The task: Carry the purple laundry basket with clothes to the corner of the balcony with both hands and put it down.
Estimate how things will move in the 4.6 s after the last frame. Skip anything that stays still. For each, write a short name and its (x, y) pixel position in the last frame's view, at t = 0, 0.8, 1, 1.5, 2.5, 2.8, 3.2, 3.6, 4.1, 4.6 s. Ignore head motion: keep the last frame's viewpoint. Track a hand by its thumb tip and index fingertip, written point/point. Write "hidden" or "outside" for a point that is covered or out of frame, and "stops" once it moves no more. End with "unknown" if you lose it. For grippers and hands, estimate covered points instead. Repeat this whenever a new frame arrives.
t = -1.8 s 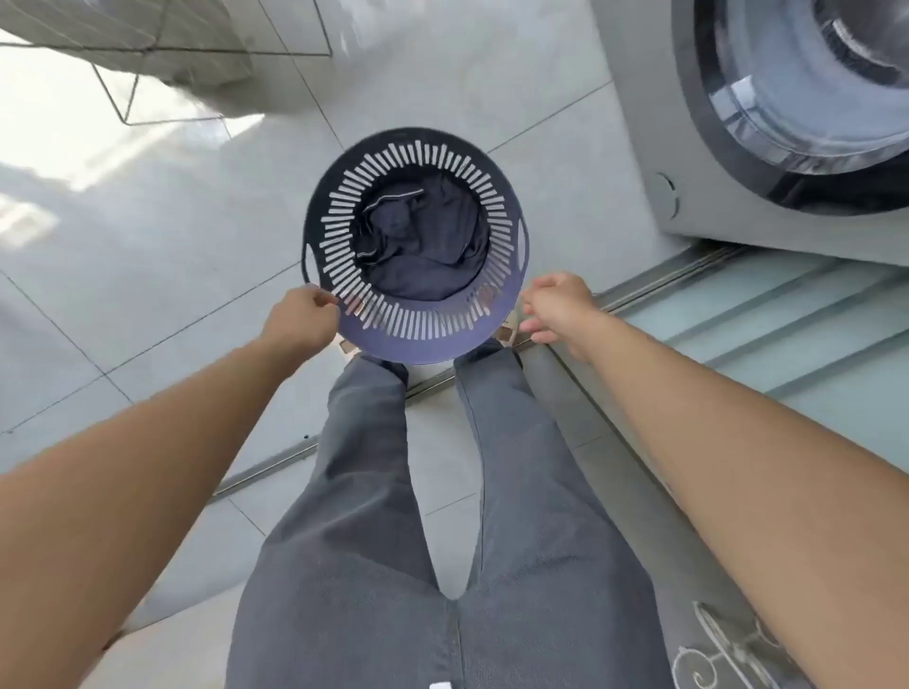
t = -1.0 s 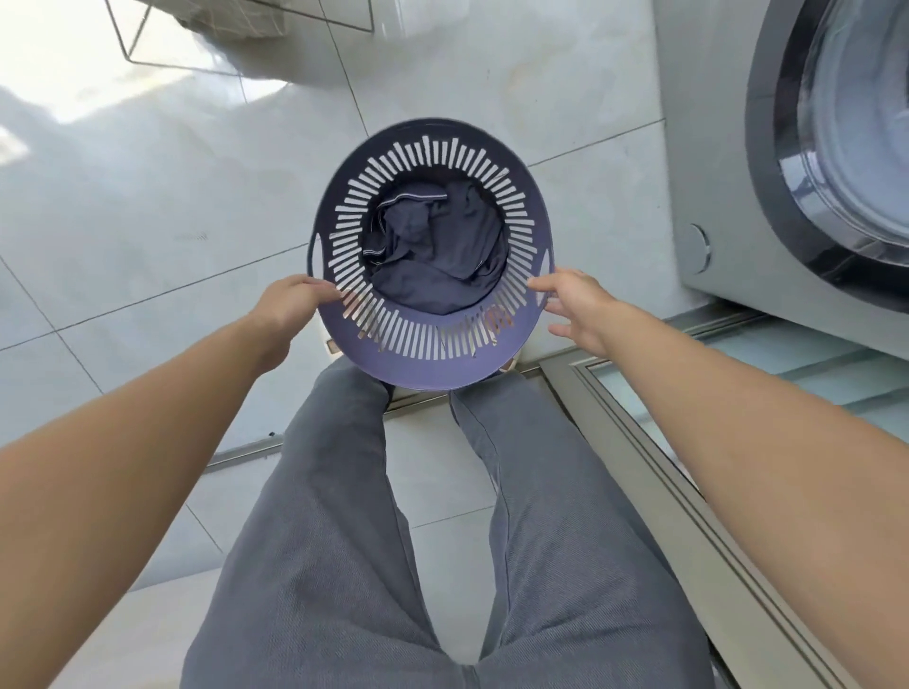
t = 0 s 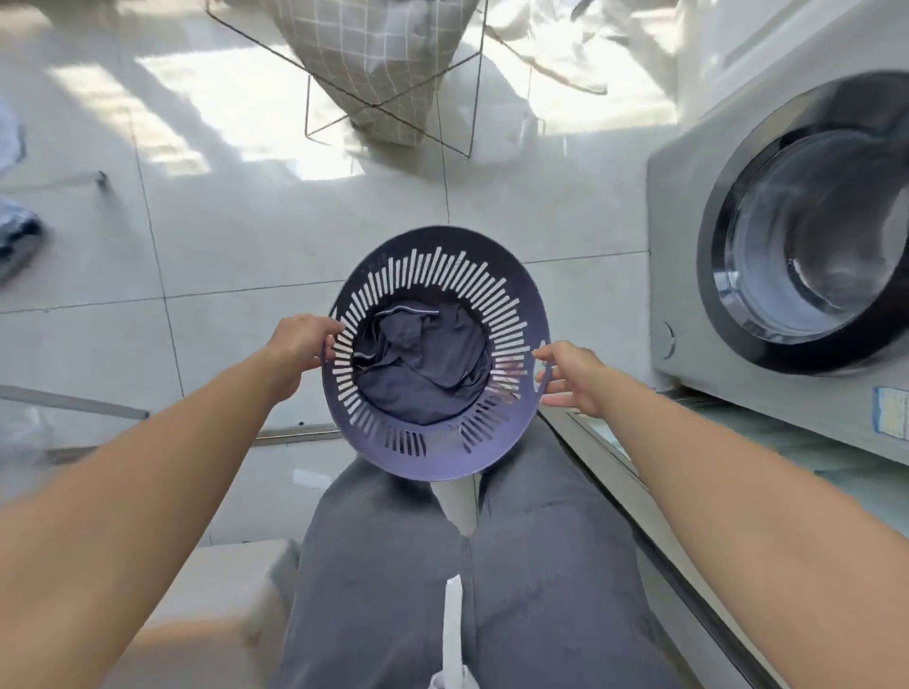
purple laundry basket with dark clothes: (435, 352) outside outside hidden hidden hidden hidden hidden hidden hidden
left hand: (340, 329)/(340, 330) outside unknown
right hand: (535, 354)/(536, 362) outside outside unknown

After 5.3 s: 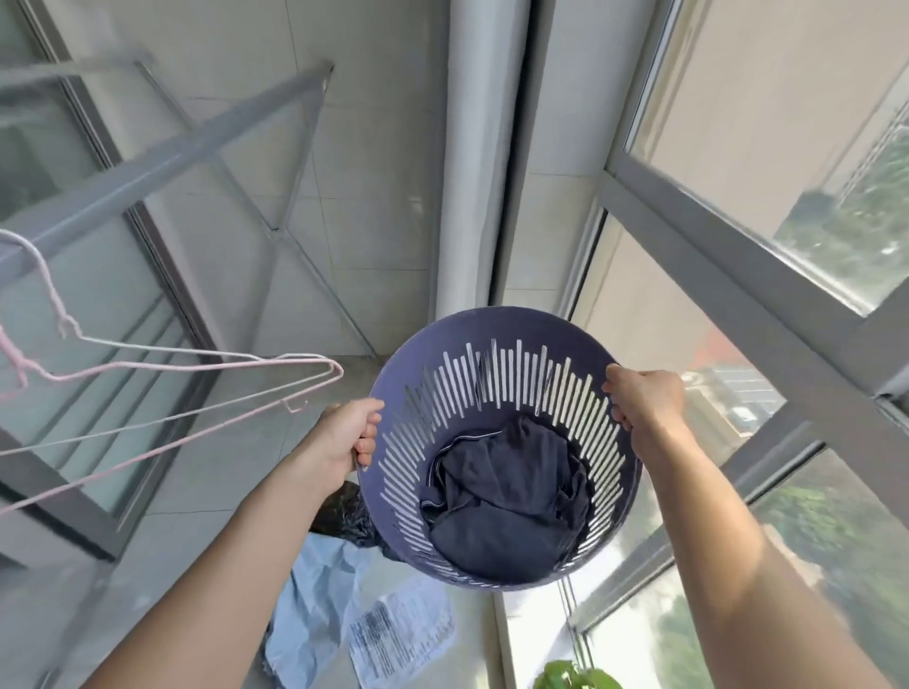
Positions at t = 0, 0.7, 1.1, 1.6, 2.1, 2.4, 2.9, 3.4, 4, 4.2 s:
purple laundry basket with dark clothes: (501, 450) (507, 402) (485, 345) (418, 299) (366, 291) (356, 274) (377, 245) (375, 235) (367, 231) (375, 231)
left hand: (381, 406)/(377, 420) (401, 359)/(402, 367) (403, 303)/(403, 306) (344, 278)/(340, 278) (287, 288)/(290, 291) (277, 274)/(284, 272) (305, 247)/(312, 246) (311, 232)/(317, 232) (319, 243)/(314, 245) (327, 236)/(320, 245)
right hand: (609, 375)/(602, 388) (598, 338)/(593, 352) (556, 290)/(563, 304) (469, 259)/(478, 268) (402, 247)/(408, 254) (387, 230)/(396, 239) (407, 207)/(414, 212) (409, 201)/(412, 206) (393, 198)/(398, 203) (398, 200)/(402, 205)

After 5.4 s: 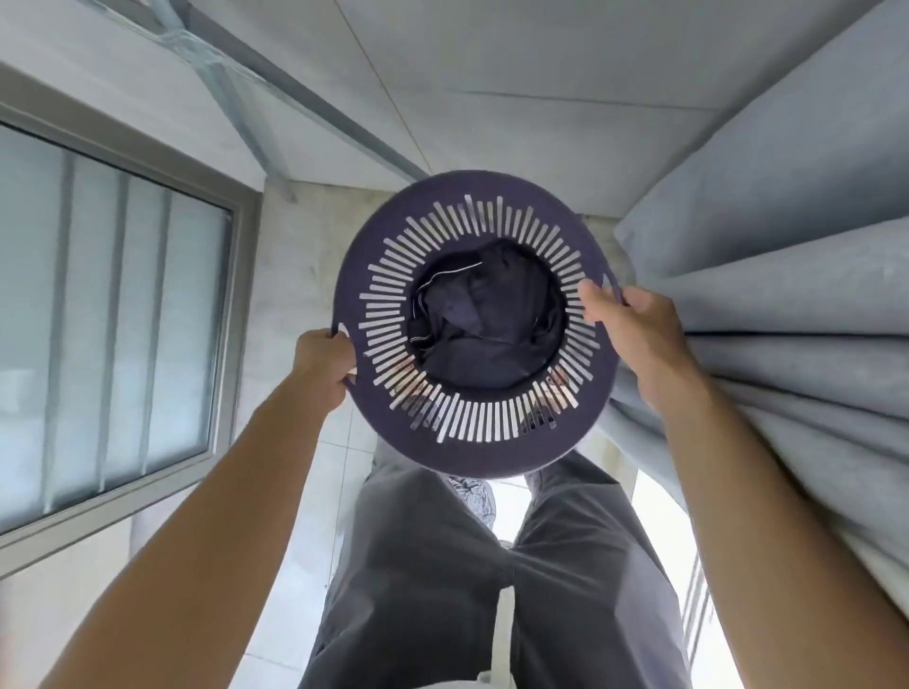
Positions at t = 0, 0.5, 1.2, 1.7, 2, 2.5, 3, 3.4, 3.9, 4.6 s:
purple laundry basket with dark clothes: (479, 322) (474, 349) (426, 336) (386, 324) (345, 297) (273, 258) (246, 254) (239, 239) (244, 258) (238, 254)
left hand: (344, 347)/(359, 340) (355, 373)/(376, 354) (320, 370)/(346, 336) (294, 374)/(308, 335) (267, 379)/(276, 345) (263, 342)/(267, 325) (261, 314)/(270, 316) (275, 294)/(277, 312) (254, 328)/(262, 325) (234, 315)/(241, 309)
right hand: (579, 280)/(585, 311) (544, 339)/(554, 364) (479, 337)/(483, 344) (441, 318)/(447, 315) (390, 331)/(396, 325) (312, 318)/(328, 302) (314, 320)/(329, 306) (334, 327)/(349, 323) (326, 341)/(321, 342) (327, 355)/(341, 350)

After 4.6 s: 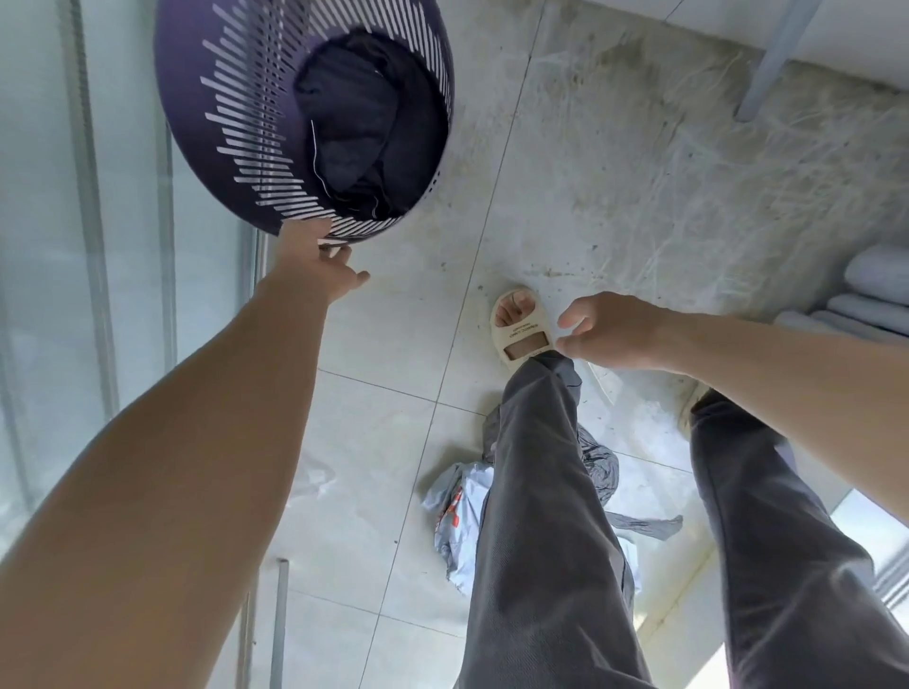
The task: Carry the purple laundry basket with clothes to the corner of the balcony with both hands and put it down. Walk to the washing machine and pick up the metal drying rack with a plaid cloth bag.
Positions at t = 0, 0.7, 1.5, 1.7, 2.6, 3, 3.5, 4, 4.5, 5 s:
left hand: (339, 234)/(346, 221) (528, 296)/(527, 291) outside outside outside unknown
right hand: (557, 343)/(557, 323) (713, 345)/(702, 326) outside outside unknown

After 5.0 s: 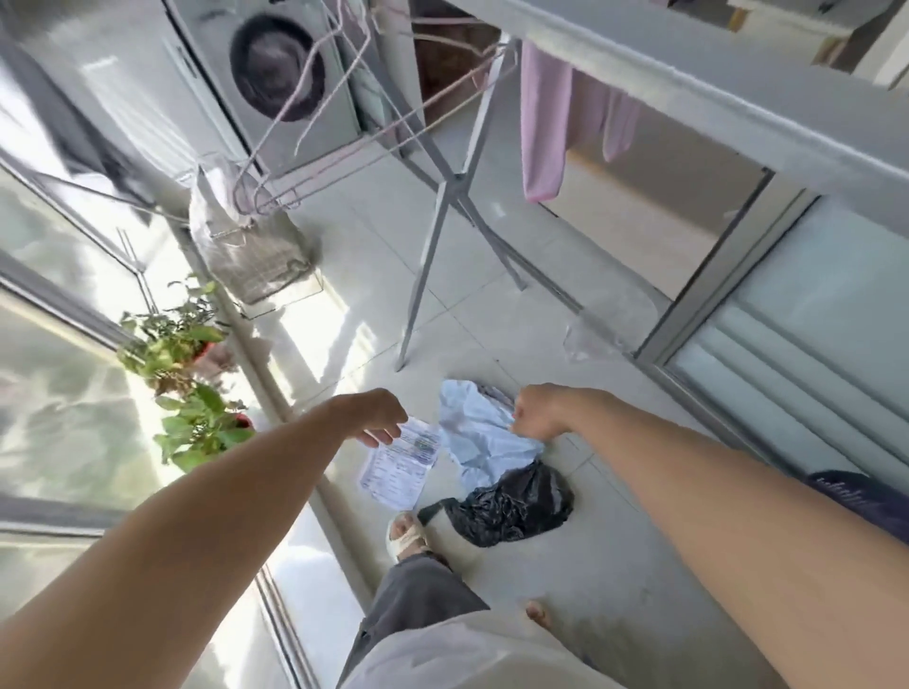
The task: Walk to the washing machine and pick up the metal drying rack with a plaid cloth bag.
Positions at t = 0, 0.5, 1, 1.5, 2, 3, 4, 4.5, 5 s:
left hand: (399, 419)/(401, 424) (306, 333)/(312, 342) (194, 333)/(209, 338) (117, 282)/(129, 294) (127, 232)/(139, 242) (109, 175)/(124, 183) (112, 154)/(124, 162) (99, 161)/(111, 170) (140, 198)/(141, 190)
right hand: (520, 428)/(534, 429) (399, 320)/(416, 325) (242, 309)/(254, 305) (140, 264)/(151, 261) (202, 224)/(200, 209) (161, 161)/(157, 152) (173, 98)/(167, 87) (148, 105)/(147, 93) (143, 123)/(152, 132)

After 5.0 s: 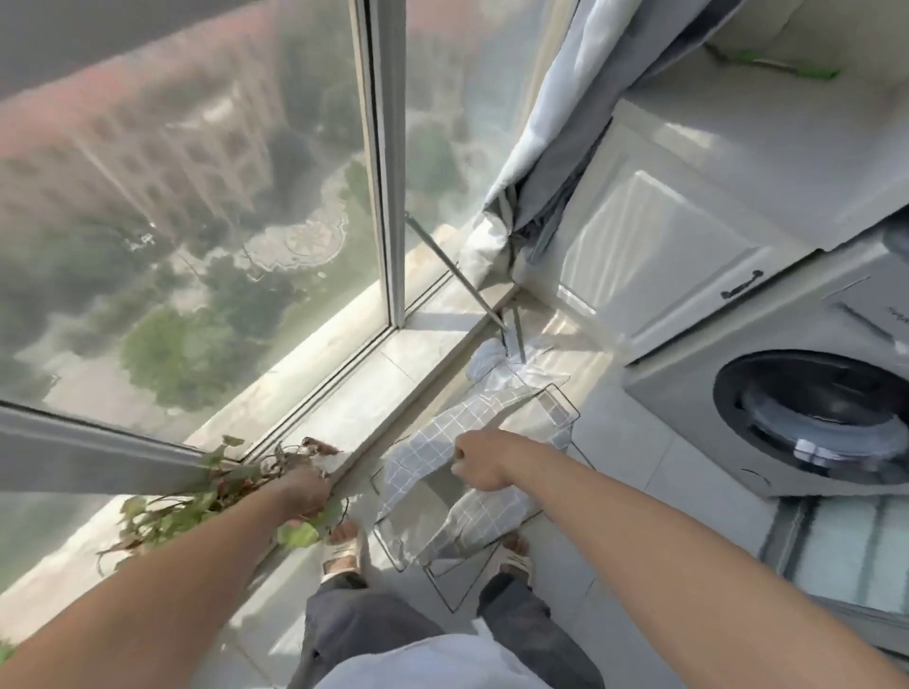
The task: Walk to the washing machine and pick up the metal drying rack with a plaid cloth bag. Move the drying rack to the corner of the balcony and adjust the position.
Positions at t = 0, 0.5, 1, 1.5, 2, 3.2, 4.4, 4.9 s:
metal rack with plaid cloth bag: (469, 483) (469, 483) (469, 464) (465, 465) (466, 465) (466, 487) (415, 581) outside
left hand: (319, 492)/(325, 499) (432, 559)/(427, 549) (432, 543)/(411, 539) (421, 549)/(415, 554) (412, 545)/(411, 544) (393, 508)/(385, 521) outside outside
right hand: (457, 462)/(464, 456) (558, 502)/(550, 480) (563, 469)/(567, 439) (559, 444)/(560, 413) (562, 435)/(560, 418) (556, 428)/(571, 448) (574, 429)/(578, 405) (350, 662)/(318, 623)

